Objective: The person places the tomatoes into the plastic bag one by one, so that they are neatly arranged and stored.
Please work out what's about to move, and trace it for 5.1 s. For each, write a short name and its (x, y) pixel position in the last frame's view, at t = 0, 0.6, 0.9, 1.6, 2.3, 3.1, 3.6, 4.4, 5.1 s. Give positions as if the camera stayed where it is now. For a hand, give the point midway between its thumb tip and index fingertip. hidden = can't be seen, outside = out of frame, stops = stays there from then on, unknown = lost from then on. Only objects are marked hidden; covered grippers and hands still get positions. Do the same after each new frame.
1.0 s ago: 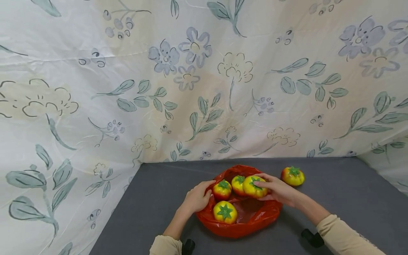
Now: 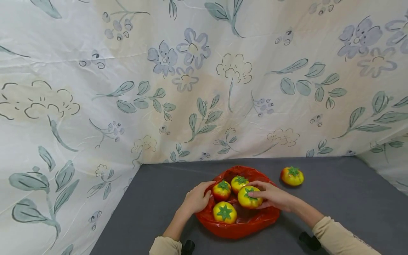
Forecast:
yellow-red tomato: (250, 197) (248, 204) stops
right hand: (249, 189) (247, 197) (246, 199) (246, 201) (247, 200) (259, 191) (267, 179) (280, 162) (300, 153)

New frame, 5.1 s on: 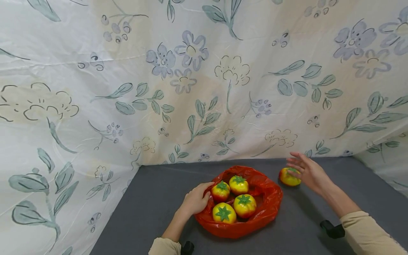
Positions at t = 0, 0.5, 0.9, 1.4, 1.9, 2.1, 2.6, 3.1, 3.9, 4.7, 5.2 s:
yellow-red tomato: (290, 177) (290, 177) (290, 177) (290, 177) (290, 177) (290, 177) (290, 177) (290, 177) (289, 178) (289, 173) (284, 170)
right hand: (297, 154) (305, 153) (311, 158) (314, 164) (310, 168) (307, 168) (299, 168) (295, 169) (296, 170) (297, 167) (290, 164)

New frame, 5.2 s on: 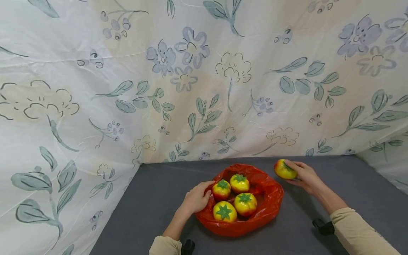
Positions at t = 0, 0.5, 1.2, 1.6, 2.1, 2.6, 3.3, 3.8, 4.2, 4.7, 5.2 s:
yellow-red tomato: (286, 169) (281, 168) (275, 168) (272, 170) (269, 175) (267, 179) (263, 181) (261, 184) (259, 188) (257, 192) (256, 194)
right hand: (292, 163) (286, 160) (278, 161) (275, 162) (270, 167) (268, 171) (264, 174) (261, 177) (260, 180) (258, 186) (257, 187)

